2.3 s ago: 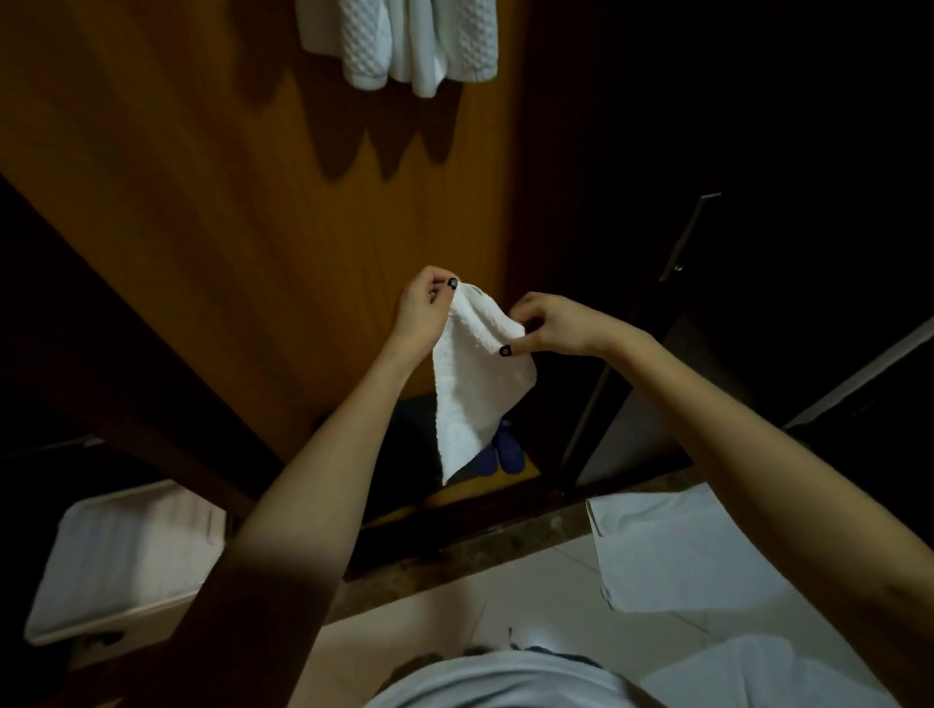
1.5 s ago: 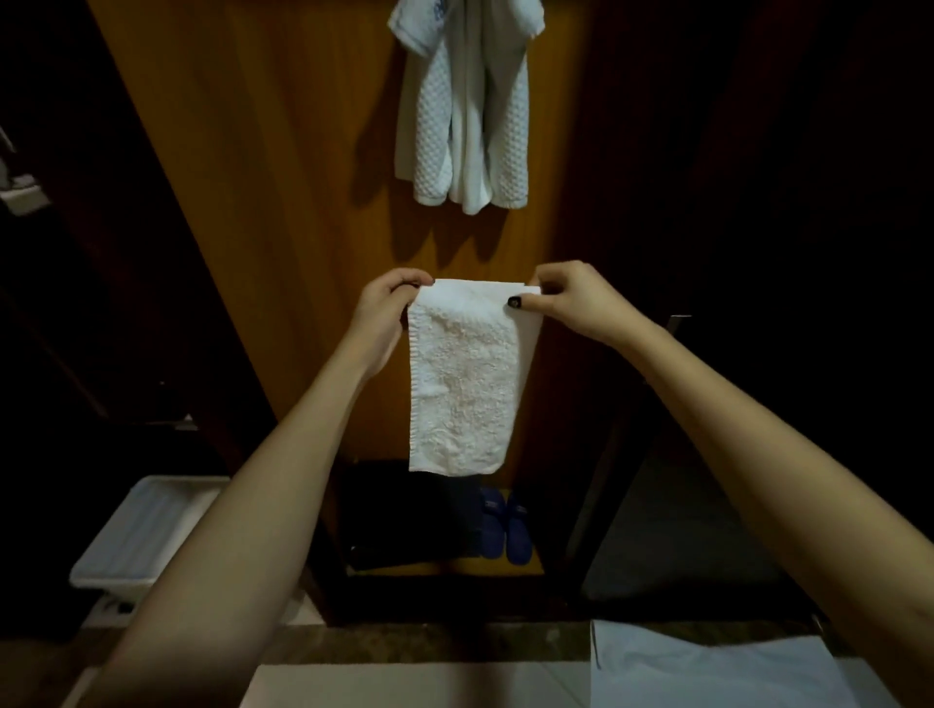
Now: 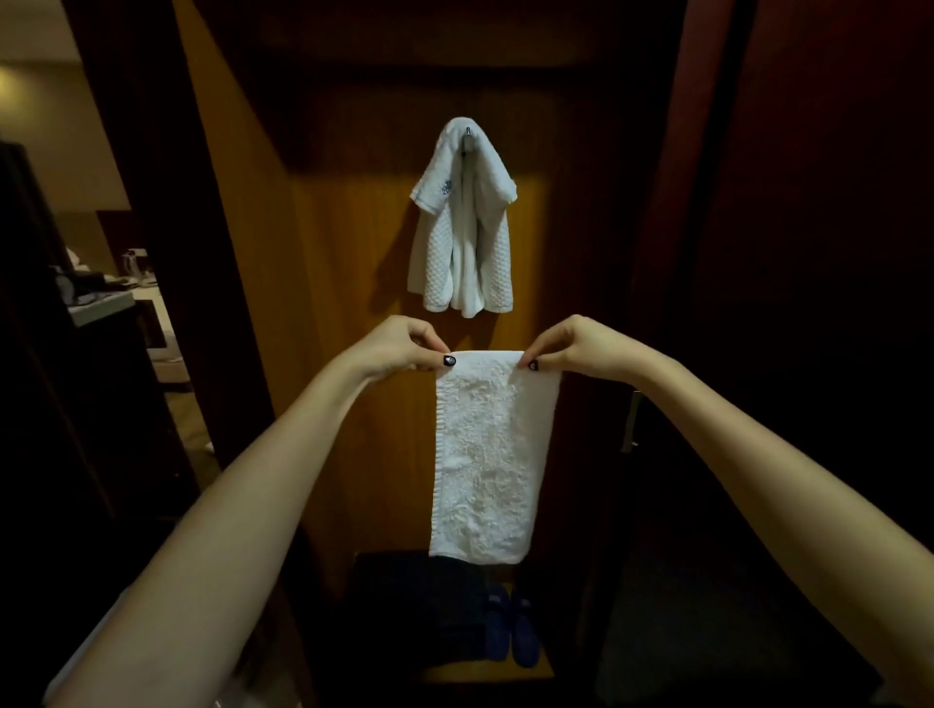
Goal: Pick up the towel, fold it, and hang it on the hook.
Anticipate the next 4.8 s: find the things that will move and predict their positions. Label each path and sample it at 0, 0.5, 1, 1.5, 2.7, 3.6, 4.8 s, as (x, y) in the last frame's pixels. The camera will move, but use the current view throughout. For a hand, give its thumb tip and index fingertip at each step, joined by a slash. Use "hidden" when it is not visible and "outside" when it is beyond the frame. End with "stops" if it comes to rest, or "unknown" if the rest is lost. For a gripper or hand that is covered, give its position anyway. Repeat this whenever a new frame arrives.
small white terry washcloth: (490, 453) (468, 443) (483, 415) (482, 409) (528, 366) (539, 352) (508, 353)
left hand: (452, 365)/(445, 357) (474, 323)/(470, 320) (476, 292)/(482, 288) (478, 298)/(473, 279) (519, 355)/(516, 355) (519, 374)/(508, 375) (508, 362)/(496, 363)
right hand: (532, 364)/(517, 367) (494, 331)/(505, 336) (481, 300)/(503, 313) (492, 292)/(519, 305) (528, 251)/(547, 253) (546, 237)/(563, 244) (547, 276)/(570, 280)

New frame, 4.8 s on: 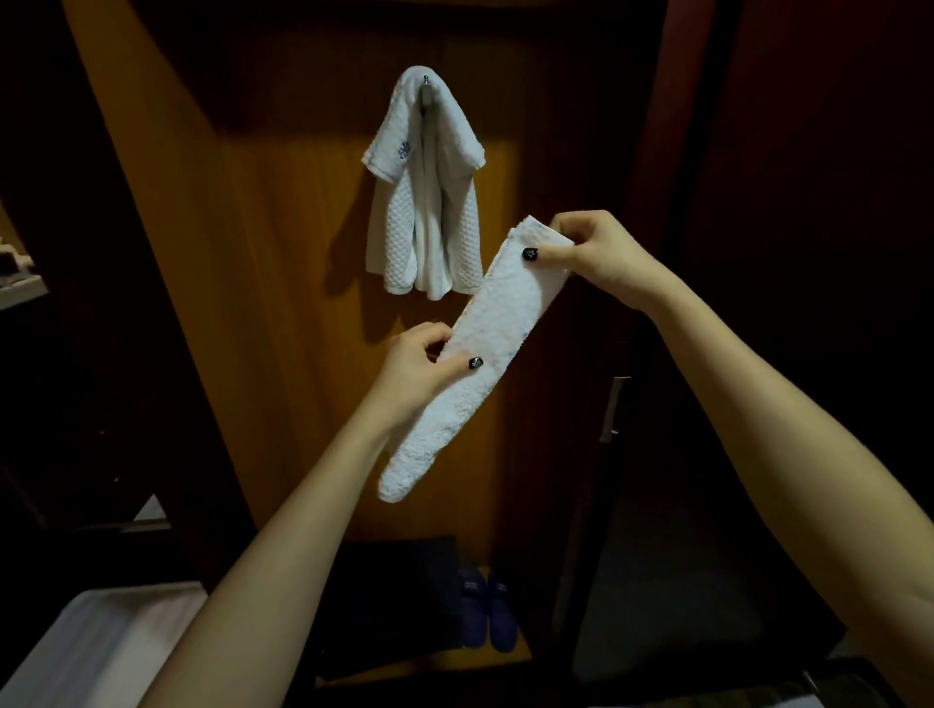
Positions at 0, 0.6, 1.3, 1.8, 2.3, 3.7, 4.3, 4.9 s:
small white terry washcloth: (479, 347) (546, 365) (574, 396) (535, 381) (544, 376) (557, 341) (574, 328) (523, 249)
left hand: (479, 358)/(465, 360) (517, 355)/(523, 360) (547, 414)/(505, 441) (492, 393)/(487, 394) (482, 401)/(481, 416) (456, 402)/(479, 409) (494, 409)/(469, 431) (396, 281)/(415, 252)
right hand: (524, 255)/(551, 260) (550, 250)/(561, 241) (616, 245)/(629, 237) (611, 257)/(604, 267) (607, 243)/(600, 252) (627, 232)/(632, 241) (629, 207)/(638, 224) (632, 192)/(650, 185)

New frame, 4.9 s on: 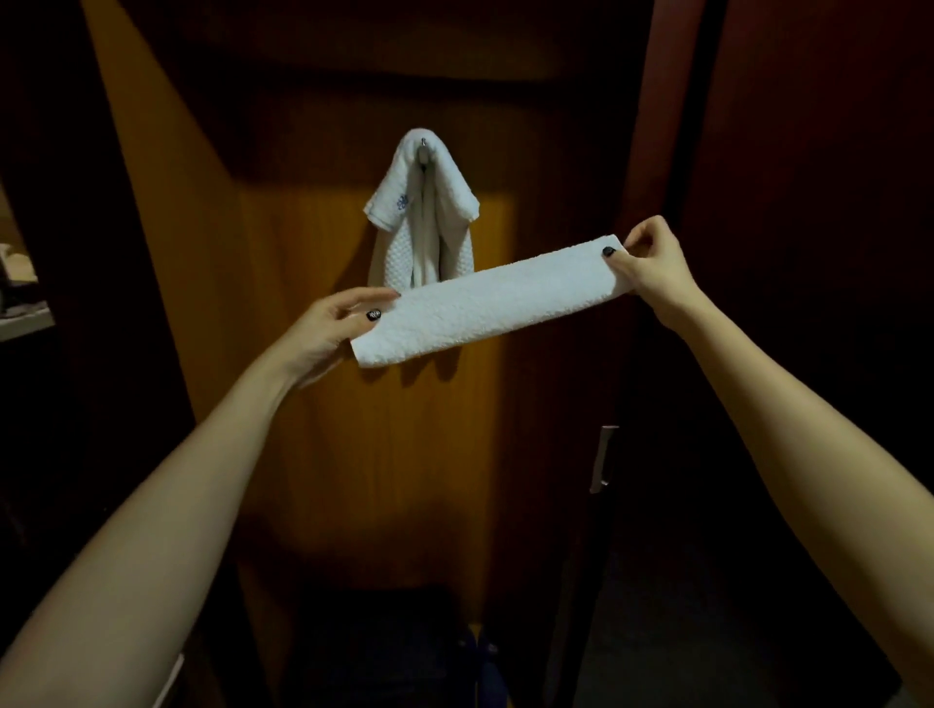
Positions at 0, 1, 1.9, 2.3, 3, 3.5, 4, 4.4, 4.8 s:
small white terry washcloth: (492, 301) (417, 114) (425, 139) (426, 144) (422, 157) hidden hidden hidden hidden
left hand: (378, 325)/(397, 299) (337, 114)/(340, 105) (371, 185)/(380, 184) (403, 209)/(397, 211) (342, 360)/(327, 331) outside outside outside outside
right hand: (608, 250)/(624, 244) (501, 110)/(497, 105) (473, 196)/(465, 207) (448, 213)/(449, 211) (401, 345)/(416, 316) outside/(140, 707) outside outside outside

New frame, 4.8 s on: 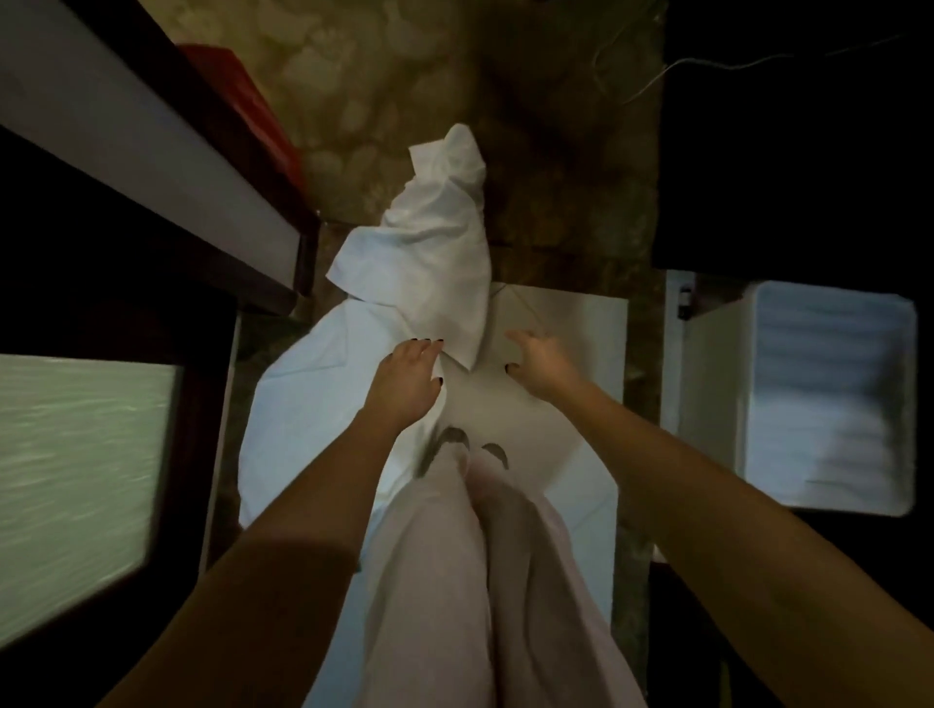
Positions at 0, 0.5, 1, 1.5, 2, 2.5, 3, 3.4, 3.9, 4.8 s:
white quilted towel with embossed logo: (430, 245) (430, 245) (430, 249) (468, 224) (538, 420) outside outside hidden hidden hidden
left hand: (438, 373)/(436, 333) (442, 361)/(448, 335) (444, 339)/(447, 330) (463, 274)/(452, 282) (604, 309)/(576, 334) outside outside unknown
right hand: (508, 360)/(507, 333) (470, 364)/(472, 345) (469, 338)/(468, 335) (518, 267)/(517, 267) (691, 332)/(689, 324) outside unknown

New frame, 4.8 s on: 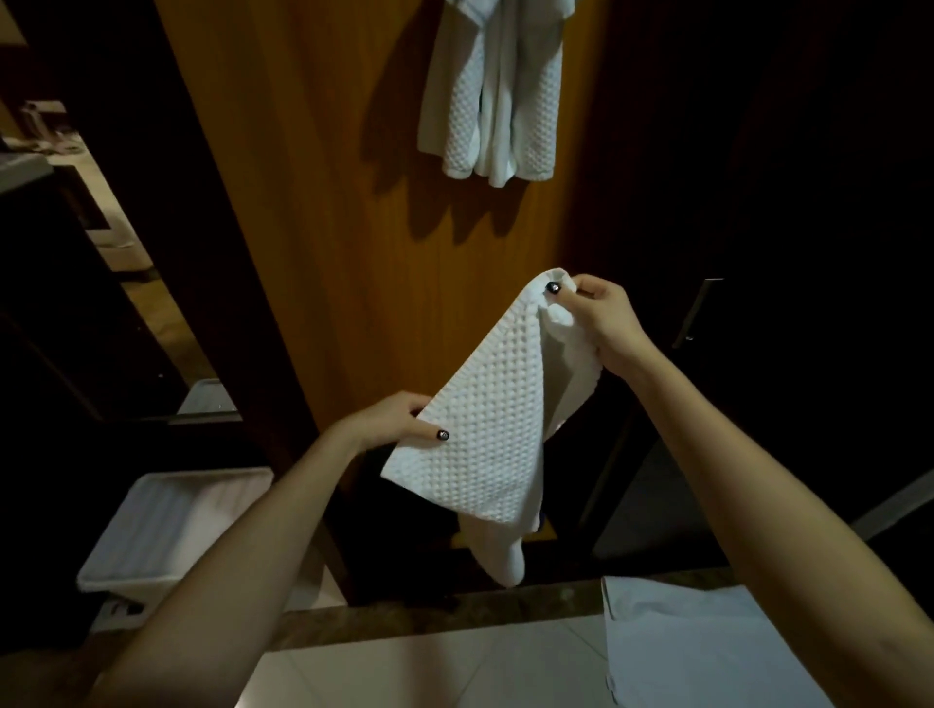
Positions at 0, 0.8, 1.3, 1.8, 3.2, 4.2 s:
white quilted towel with embossed logo: (499, 416) (512, 433) (467, 440) (487, 406) (418, 370) (491, 400)
left hand: (451, 436)/(457, 422) (469, 357)/(477, 344) (517, 352)/(512, 333) (510, 303)/(502, 300) (341, 217)/(337, 216) (405, 234)/(410, 230)
right hand: (547, 285)/(551, 301) (586, 327)/(580, 325) (537, 327)/(522, 318) (523, 286)/(516, 287) (506, 280)/(536, 290) (580, 244)/(589, 247)

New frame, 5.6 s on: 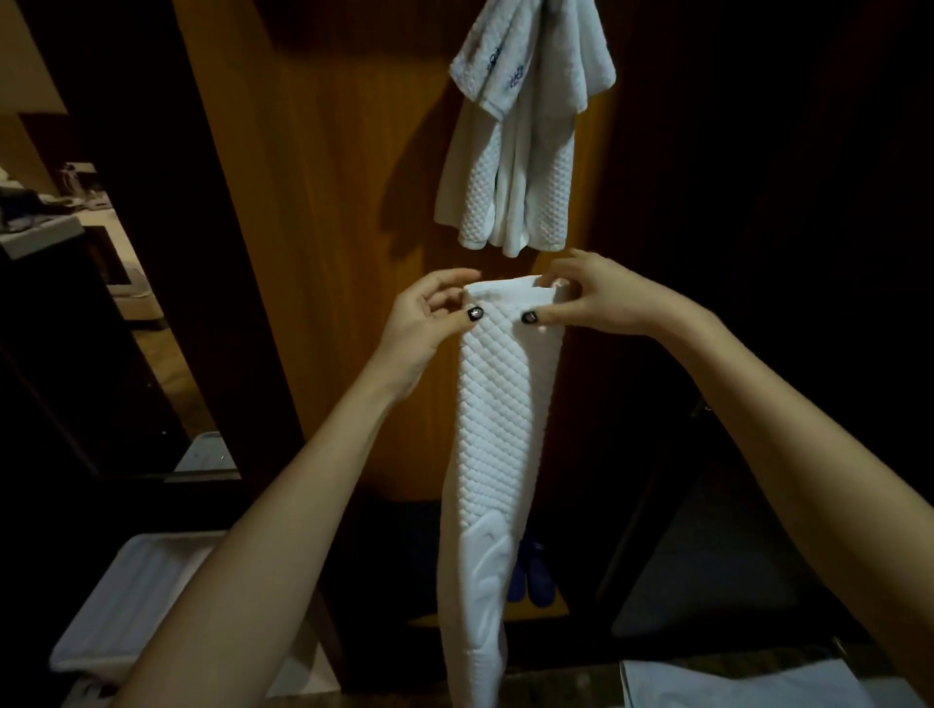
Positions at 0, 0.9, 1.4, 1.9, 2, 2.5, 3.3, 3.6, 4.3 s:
white quilted towel with embossed logo: (493, 489) (509, 441) (481, 428) (541, 341) (556, 325) (592, 349) (556, 331) (540, 339) (556, 310)
left hand: (481, 315)/(479, 273) (473, 250)/(489, 261) (470, 169)/(465, 207) (516, 311)/(500, 280) (510, 294)/(489, 258) (553, 324)/(543, 287) (511, 309)/(496, 278) (494, 341)/(500, 353) (519, 382)/(512, 358)
right hand: (521, 314)/(530, 296) (549, 216)/(569, 162) (513, 269)/(508, 234) (572, 163)/(573, 107) (588, 151)/(594, 90) (637, 142)/(642, 84) (611, 149)/(614, 101) (595, 161)/(602, 114) (621, 139)/(630, 88)

